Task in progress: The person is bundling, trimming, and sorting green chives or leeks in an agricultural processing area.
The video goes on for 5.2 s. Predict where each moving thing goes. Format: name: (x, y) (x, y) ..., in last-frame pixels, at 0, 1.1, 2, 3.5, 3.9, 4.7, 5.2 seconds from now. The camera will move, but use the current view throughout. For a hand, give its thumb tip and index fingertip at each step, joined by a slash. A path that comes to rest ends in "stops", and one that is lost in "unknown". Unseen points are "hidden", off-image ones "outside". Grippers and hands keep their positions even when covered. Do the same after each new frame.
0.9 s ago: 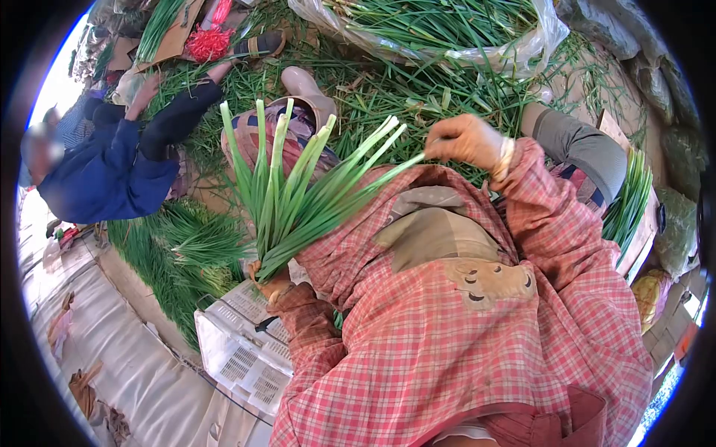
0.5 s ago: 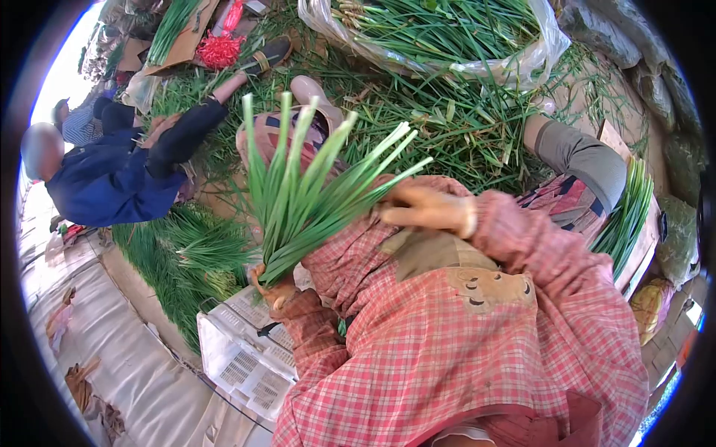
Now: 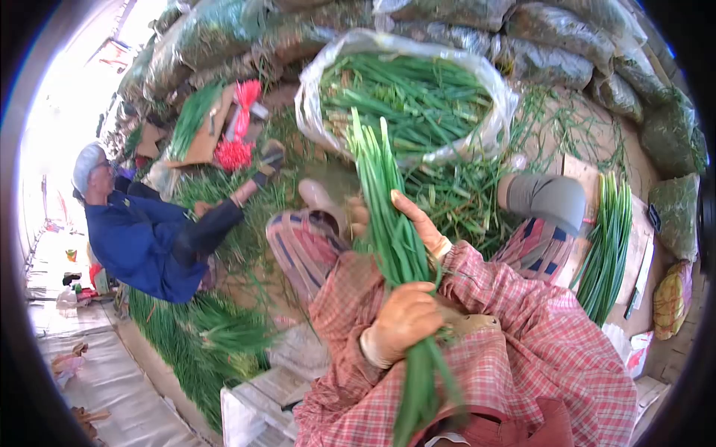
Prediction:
bunch of green leeks: (398, 240) (426, 230) (446, 250) (256, 211) (534, 59) (623, 242) (615, 225)
left hand: (436, 330)/(435, 320) (394, 185)/(411, 165) (399, 199)/(408, 177) (91, 230)/(108, 220) outside (429, 140)/(429, 133) (587, 189)/(580, 140)
right hand: (396, 194)/(360, 203) (420, 117)/(403, 103) (366, 206)/(367, 205) (460, 172)/(452, 123) (580, 148)/(606, 6) (643, 218)/(639, 198) (626, 245)/(584, 201)

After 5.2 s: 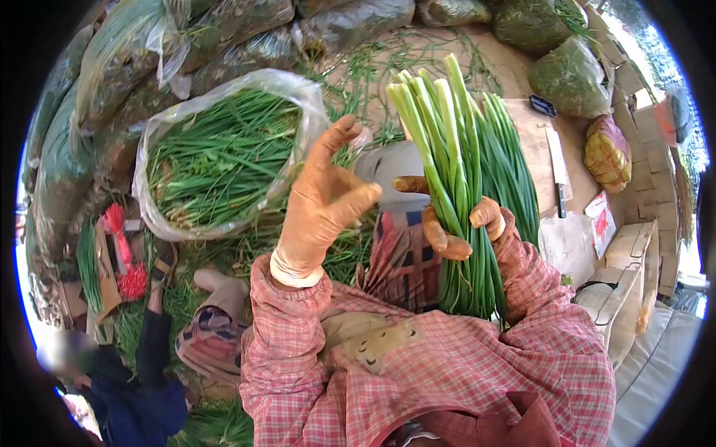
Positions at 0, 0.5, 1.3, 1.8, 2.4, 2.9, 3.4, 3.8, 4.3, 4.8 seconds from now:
bunch of green leeks: (460, 196) (321, 274) (324, 292) (317, 301) (315, 303) (308, 300) (252, 296) (579, 175) (493, 174) (424, 106)
left hand: (380, 192)/(353, 126) (284, 222)/(276, 203) (265, 228)/(265, 221) (258, 231)/(261, 225) (252, 234)/(258, 225) (218, 250)/(227, 243) (129, 250)/(139, 258) (279, 100)/(307, 66) (242, 233)/(240, 223) (248, 209)/(251, 203)
right hand: (484, 219)/(404, 187) (335, 286)/(335, 220) (341, 290)/(342, 283) (329, 277)/(329, 273) (312, 211)/(285, 201) (422, 178)/(394, 160) (268, 337)/(215, 217) (543, 188)/(540, 125) (501, 143)/(514, 122) (278, 130)/(256, 99)

